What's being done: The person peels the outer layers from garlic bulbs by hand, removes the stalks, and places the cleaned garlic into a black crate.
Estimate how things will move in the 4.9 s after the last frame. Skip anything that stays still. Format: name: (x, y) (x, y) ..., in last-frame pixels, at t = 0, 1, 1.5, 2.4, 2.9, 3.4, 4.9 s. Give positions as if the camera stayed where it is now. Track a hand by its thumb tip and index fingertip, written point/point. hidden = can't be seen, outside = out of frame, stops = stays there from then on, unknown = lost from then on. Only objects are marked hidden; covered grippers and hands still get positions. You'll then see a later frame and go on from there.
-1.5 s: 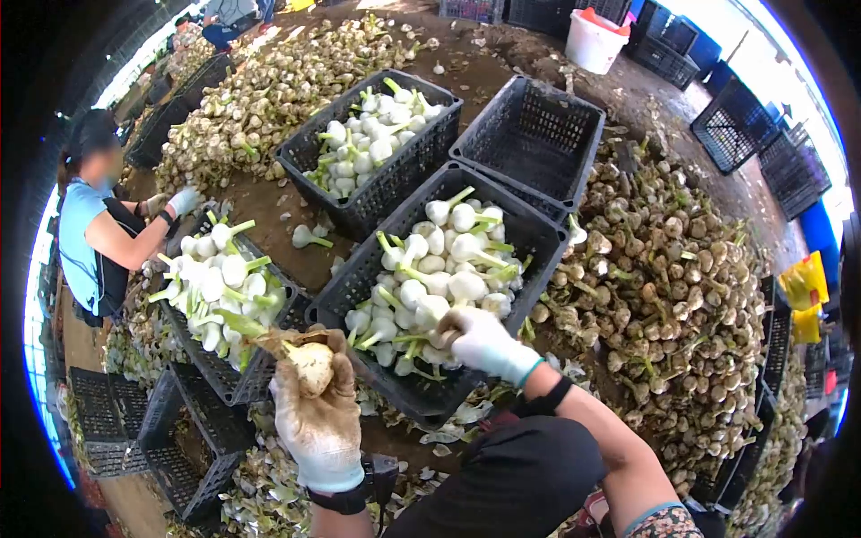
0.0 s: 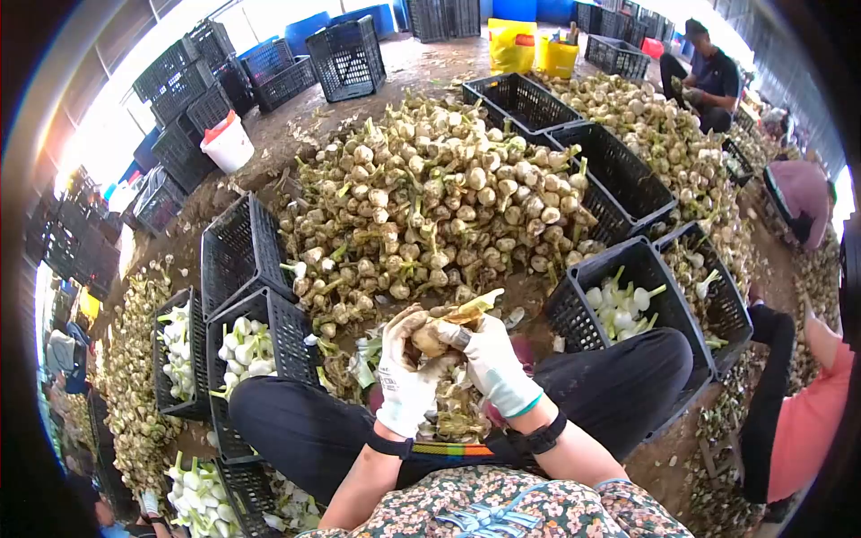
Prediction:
garlic bulb with stalk: (430, 339) (412, 326) (405, 341) (398, 336) (351, 316) hidden hidden
garlic bulb with stalk: hidden hidden hidden hidden hidden (422, 267) (404, 330)
left hand: (456, 355)/(422, 317) (422, 335)/(406, 309) (416, 356)/(401, 313) (379, 331)/(383, 318) (328, 320)/(337, 308) (352, 318)/(332, 304) (392, 340)/(385, 311)
right hand: (439, 326)/(436, 315) (446, 319)/(435, 311) (427, 343)/(425, 333) (447, 315)/(451, 310) (415, 353)/(408, 356) (427, 261)/(426, 257) (431, 318)/(424, 309)

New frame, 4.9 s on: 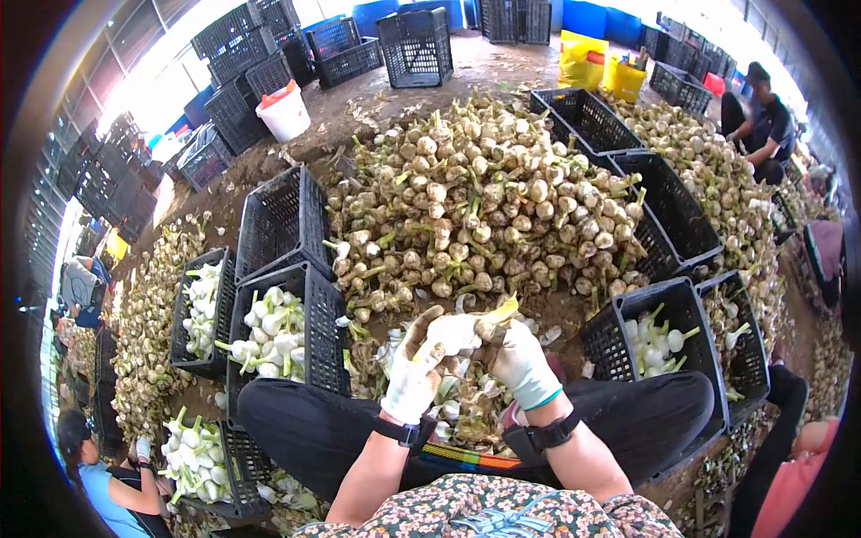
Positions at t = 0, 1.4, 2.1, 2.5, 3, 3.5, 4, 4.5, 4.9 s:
garlic bulb with stalk: (453, 334) (410, 319) hidden hidden hidden hidden hidden hidden hidden
garlic bulb with stalk: hidden hidden (439, 324) (428, 331) (436, 340) (433, 339) (440, 348) (429, 326) (413, 315)
small peeling knife: hidden hidden hidden (436, 330) hidden hidden hidden (450, 351) (446, 341)
left hand: (443, 343)/(438, 311) (385, 317)/(396, 312) (418, 315)/(428, 310) (449, 348)/(413, 303) (429, 343)/(420, 315) (449, 344)/(432, 315) (456, 364)/(440, 314) (421, 324)/(412, 311) (382, 311)/(396, 293)
right hand: (482, 326)/(476, 316) (486, 355)/(485, 352) (439, 331)/(438, 308) (427, 325)/(433, 312) (462, 336)/(457, 320) (475, 337)/(463, 328) (463, 345)/(461, 335) (448, 343)/(449, 333) (506, 339)/(508, 334)

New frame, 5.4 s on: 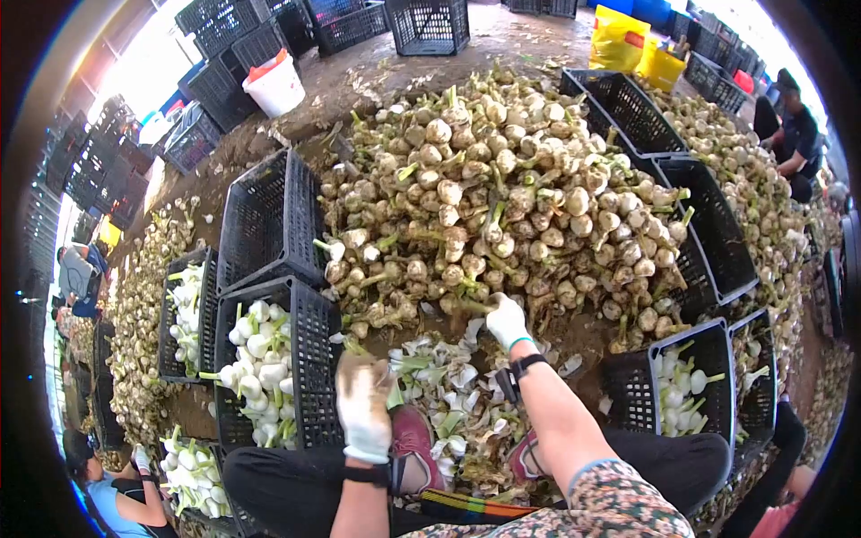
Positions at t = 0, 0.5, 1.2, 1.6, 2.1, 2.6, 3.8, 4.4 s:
garlic bulb with stalk: (455, 307) (426, 396) (432, 421) (448, 424) (444, 439) (438, 438) (409, 384) (376, 367)
left hand: (361, 374)/(356, 352) (441, 409)/(413, 380) (437, 433)/(415, 403) (448, 438)/(444, 393) (462, 460)/(450, 406) (464, 447)/(445, 395) (375, 368)/(395, 360) (346, 366)/(358, 356)
right hand: (489, 313)/(486, 299) (432, 388)/(429, 374) (473, 438)/(468, 418) (486, 427)/(475, 417) (502, 415)/(501, 387) (464, 432)/(467, 421) (429, 397)/(425, 368) (465, 403)/(462, 397)

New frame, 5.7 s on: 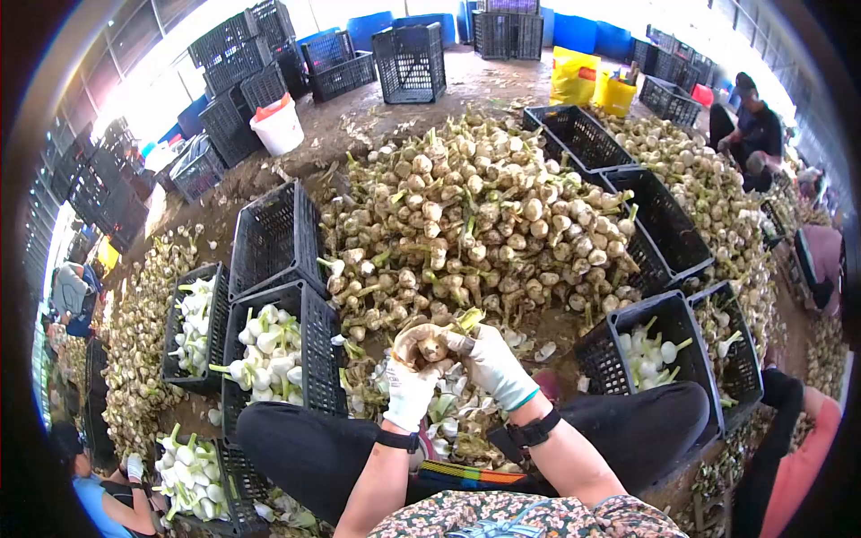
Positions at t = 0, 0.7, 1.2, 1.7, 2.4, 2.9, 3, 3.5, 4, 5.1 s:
garlic bulb with stalk: (432, 346) (470, 350) (464, 367) (460, 383) (461, 357) (432, 350) (423, 350) (364, 334) hidden hidden
garlic bulb with stalk: hidden hidden hidden hidden hidden (440, 305) (440, 305) (440, 305) (430, 320) (468, 348)
small peeling knife: (456, 342) hidden hidden hidden hidden hidden hidden hidden hidden (488, 347)
left hand: (451, 364)/(428, 330) (480, 351)/(473, 327) (467, 365)/(465, 331) (476, 404)/(470, 339) (447, 349)/(453, 341) (400, 332)/(425, 326) (394, 333)/(414, 328) (336, 336)/(344, 328) (395, 331)/(377, 318) (478, 365)/(465, 332)
right hand: (446, 336)/(440, 326) (510, 354)/(494, 336) (547, 320)/(544, 313) (481, 383)/(480, 374) (508, 344)/(512, 339) (455, 344)/(452, 333) (446, 345)/(444, 342) (460, 352)/(453, 342) (439, 318)/(431, 309) (479, 341)/(476, 327)

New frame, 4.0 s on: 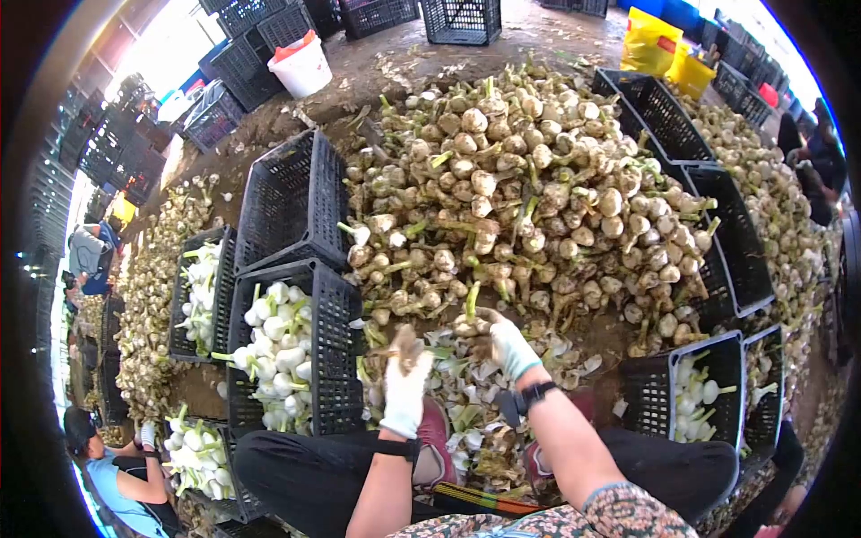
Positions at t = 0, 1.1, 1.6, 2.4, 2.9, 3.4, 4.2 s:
garlic bulb with stalk: (468, 324) (518, 412) (539, 418) (517, 429) (508, 418) (474, 401) hidden
left hand: (425, 355)/(403, 329) (525, 430)/(518, 398) (533, 426)/(532, 393) (525, 444)/(524, 397) (512, 425)/(502, 392) (439, 400)/(469, 382) (466, 366)/(440, 326)
right hand: (479, 324)/(471, 310) (535, 414)/(533, 390) (558, 431)/(563, 410) (555, 438)/(557, 412) (540, 438)/(544, 424) (540, 404)/(545, 398) (506, 310)/(507, 306)

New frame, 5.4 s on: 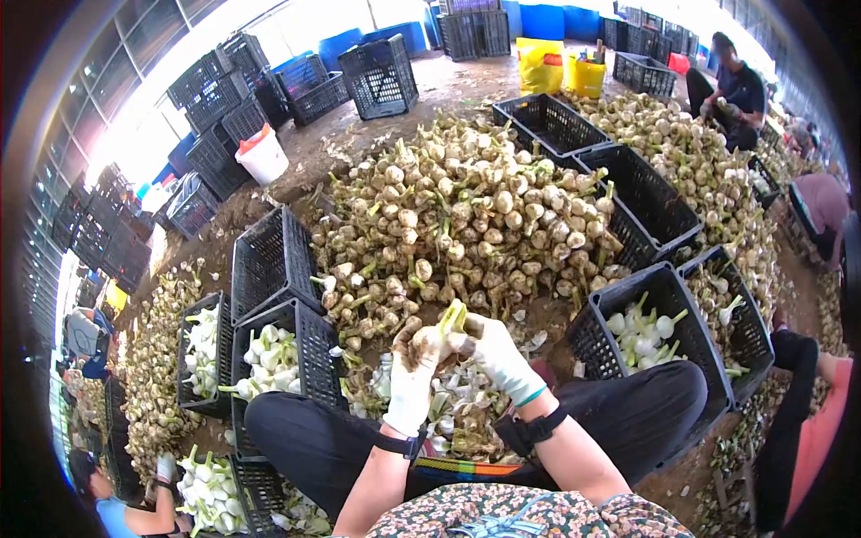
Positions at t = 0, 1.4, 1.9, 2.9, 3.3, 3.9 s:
garlic bulb with stalk: (429, 342) (430, 359) (421, 371) (417, 350) (416, 357) (273, 365)
small peeling knife: (460, 343) hidden hidden (439, 367) hidden hidden
left hand: (433, 349)/(420, 325) (444, 369)/(435, 338) (436, 385)/(420, 343) (407, 355)/(403, 344) (388, 360)/(390, 348) (263, 372)/(275, 355)
right hand: (446, 339)/(444, 325) (473, 329)/(465, 323) (470, 348)/(472, 318) (439, 360)/(438, 351) (487, 344)/(488, 338) (469, 334)/(470, 329)

